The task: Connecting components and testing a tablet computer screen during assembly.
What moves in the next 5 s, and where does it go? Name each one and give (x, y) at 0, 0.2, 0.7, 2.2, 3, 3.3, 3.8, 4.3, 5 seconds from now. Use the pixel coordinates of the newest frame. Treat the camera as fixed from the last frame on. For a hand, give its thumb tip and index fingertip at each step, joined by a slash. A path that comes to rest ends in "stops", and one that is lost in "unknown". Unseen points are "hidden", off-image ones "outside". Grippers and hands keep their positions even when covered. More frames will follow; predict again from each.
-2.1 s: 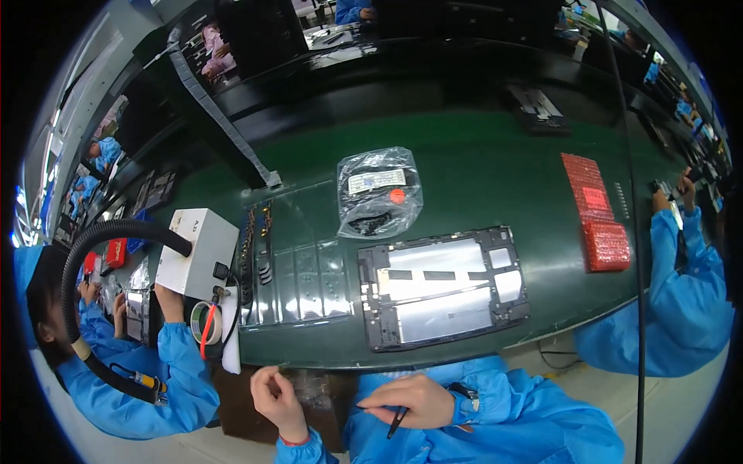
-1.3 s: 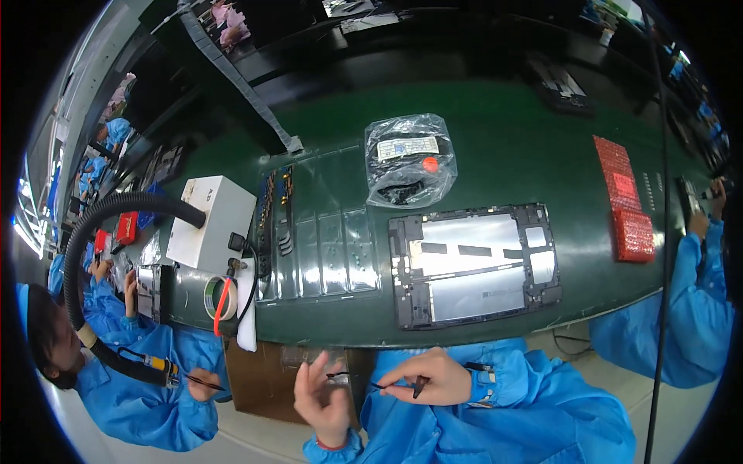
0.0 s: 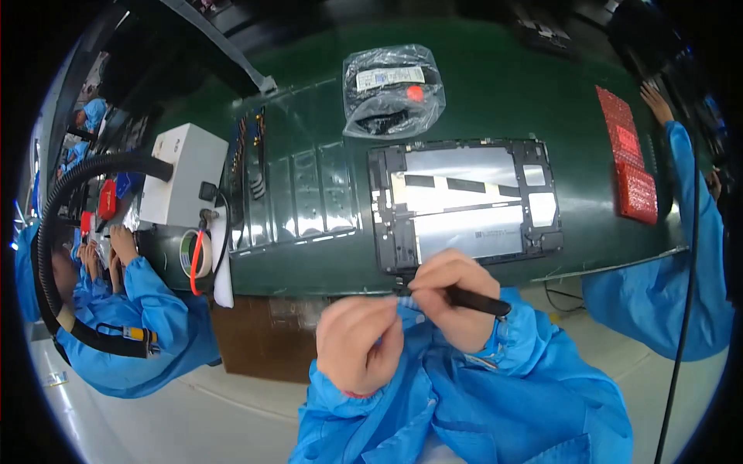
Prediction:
black tweezers: (474, 300) (476, 310) (469, 334) (491, 150) (482, 190) (484, 191) (579, 169) (581, 161) (541, 158)
thin black flex cable: (397, 292) (406, 279) (403, 280) (474, 134) (462, 149) (467, 151) (498, 143) (507, 160) (505, 160)
left hand: (389, 308)/(387, 308) (402, 285)/(398, 279) (379, 280)/(389, 270) (454, 139)/(461, 120) (450, 154)/(459, 114) (449, 155)/(465, 114) (446, 166)/(476, 135) (432, 172)/(465, 153) (452, 171)/(463, 165)
right hand: (407, 295)/(408, 285) (410, 295)/(411, 279) (407, 302)/(407, 282) (491, 145)/(485, 132) (481, 162)/(474, 148) (480, 172)/(471, 150) (552, 153)/(541, 137) (549, 160)/(552, 145) (538, 162)/(534, 142)

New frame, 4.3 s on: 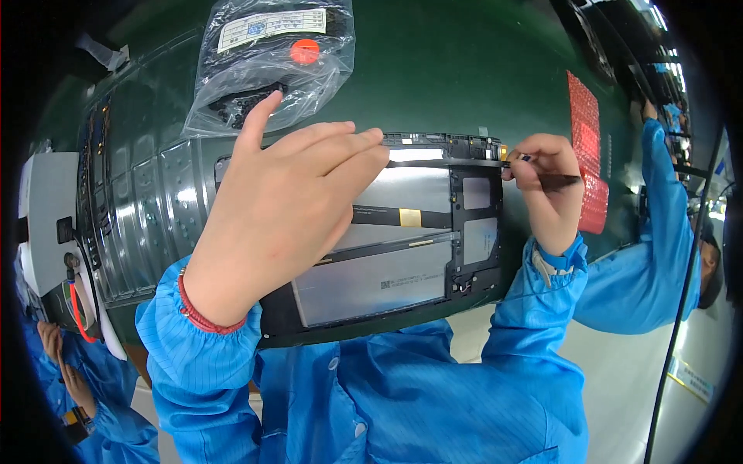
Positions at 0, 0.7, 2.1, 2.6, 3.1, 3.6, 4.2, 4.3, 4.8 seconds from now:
open tablet screen assembly: (374, 232) (374, 232) (356, 218) (355, 259) (584, 373) (454, 394) (381, 220) (372, 224) (365, 241)
black tweezers: (553, 181) (493, 158) (382, 188) (392, 218) (515, 250) (682, 309) (424, 124) (423, 130) (435, 196)
thin black flex cable: (447, 164) (440, 159) hidden (408, 157) (408, 157) (408, 157) (408, 157) (408, 157) (394, 176)
left hand: (321, 180)/(380, 152) (355, 180)/(373, 168) (369, 352)/(387, 311) (363, 334)/(373, 303) (448, 403)/(511, 435) (454, 430)/(494, 437) (421, 289)/(426, 253) (417, 299)/(425, 264) (359, 184)/(364, 160)
right hand: (505, 166)/(515, 147) (487, 162)/(488, 135) (420, 166)/(382, 128) (416, 202)/(372, 173) (518, 200)/(486, 82) (533, 218)/(546, 111) (450, 136)/(413, 115) (446, 142)/(404, 124) (433, 159)/(388, 145)

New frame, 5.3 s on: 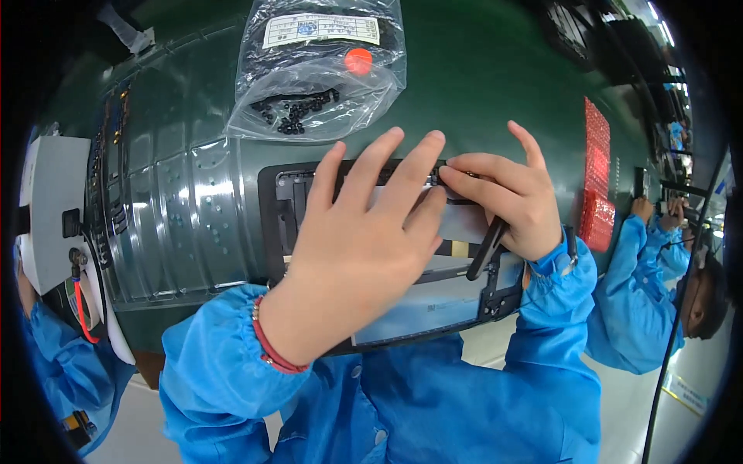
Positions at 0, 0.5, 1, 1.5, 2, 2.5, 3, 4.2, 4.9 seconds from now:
open tablet screen assembly: (406, 253) (406, 253) (406, 253) (413, 239) outside outside outside outside outside
black tweezers: (486, 247) (466, 253) (501, 220) (530, 267) (526, 139) (497, 33) outside (316, 260) (314, 264)
thin black flex cable: (453, 197) (442, 201) (473, 204) (473, 204) hidden hidden hidden hidden hidden
black foam pad: (401, 258) (401, 258) (401, 258) (416, 253) (473, 12) outside outside outside outside
left hand: (408, 240)/(430, 199) (386, 253)/(419, 202) (277, 365)/(231, 327) (305, 329)/(287, 305) (412, 223)/(468, 161) (426, 250)/(460, 247) (428, 260)/(453, 260) unknown
right hand: (473, 194)/(446, 174) (470, 194)/(442, 176) (502, 169)/(486, 136) (506, 266)/(523, 228) (580, 79)/(574, 78) outside outside (325, 248)/(315, 232) (320, 246)/(307, 234)

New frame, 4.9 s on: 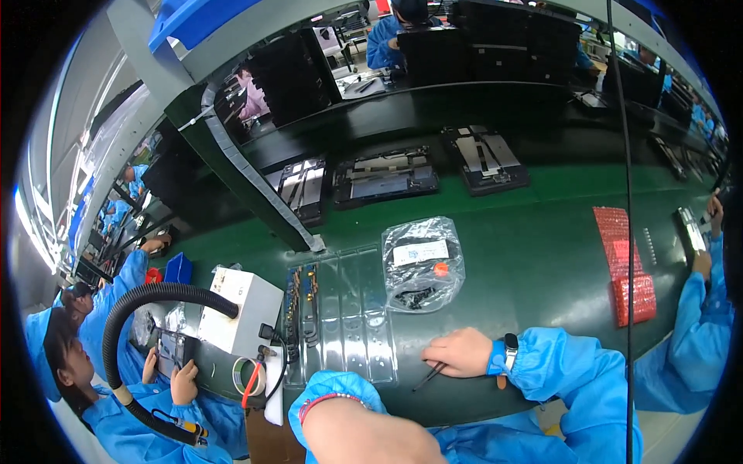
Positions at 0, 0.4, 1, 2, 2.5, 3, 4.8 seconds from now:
left hand: outside (470, 457)/(518, 446) (479, 423)/(492, 415) unknown

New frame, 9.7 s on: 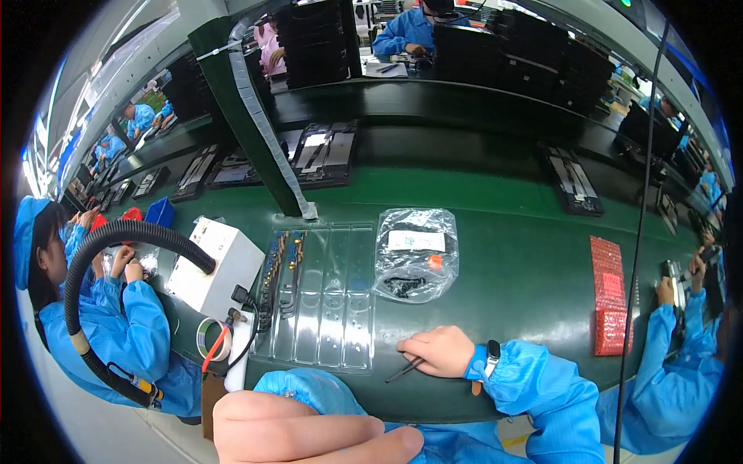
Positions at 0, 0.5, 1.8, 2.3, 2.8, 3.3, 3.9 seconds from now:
black tweezers: (404, 370) (404, 370) (505, 246) hidden hidden hidden (573, 321)
tablet assembly with foam pad: (572, 177) (572, 177) (572, 177) (545, 170) (542, 162) (525, 207) (499, 302)
left hand: outside (437, 454)/(461, 453) (480, 303)/(515, 291) (489, 329)/(501, 319) (499, 337)/(508, 332) (500, 322)/(509, 312) (444, 386)/(456, 373)
right hand: (412, 362)/(404, 350) (412, 362)/(403, 350) (488, 239)/(480, 239) (546, 194)/(540, 198) (539, 189)/(543, 197) (531, 247)/(529, 246) (539, 329)/(529, 321)

